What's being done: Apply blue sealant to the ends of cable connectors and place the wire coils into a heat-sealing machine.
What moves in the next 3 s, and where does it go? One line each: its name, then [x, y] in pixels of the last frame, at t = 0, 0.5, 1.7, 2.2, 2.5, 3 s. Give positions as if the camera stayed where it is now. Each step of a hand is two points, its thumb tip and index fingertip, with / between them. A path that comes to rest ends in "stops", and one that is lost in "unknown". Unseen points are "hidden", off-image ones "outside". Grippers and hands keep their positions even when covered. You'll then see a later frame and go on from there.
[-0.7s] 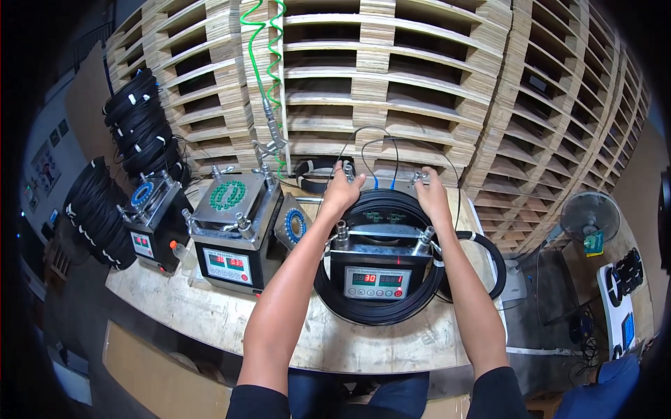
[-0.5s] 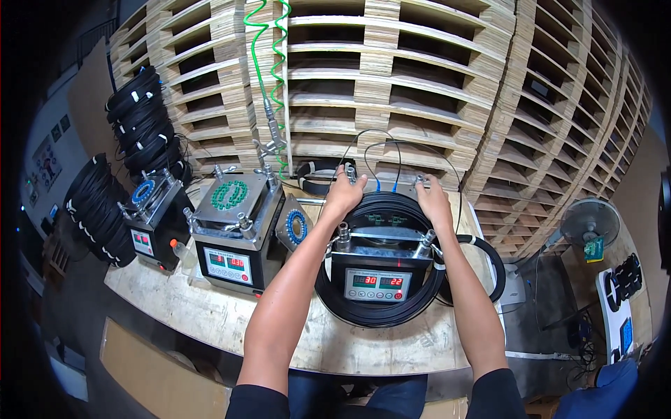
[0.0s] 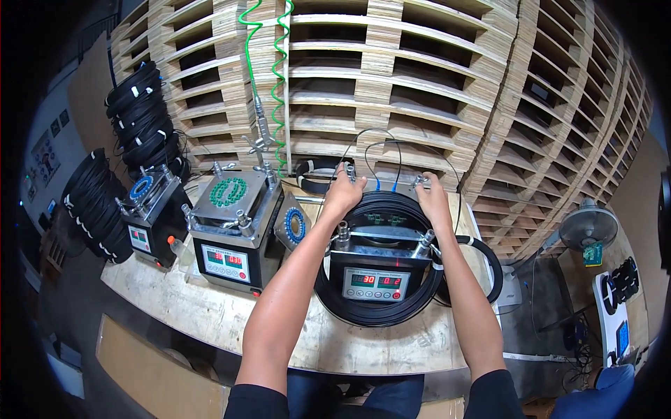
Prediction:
left hand: [368, 177]/[339, 165] [366, 177]/[339, 163] [364, 182]/[340, 163] [357, 187]/[341, 160] stops

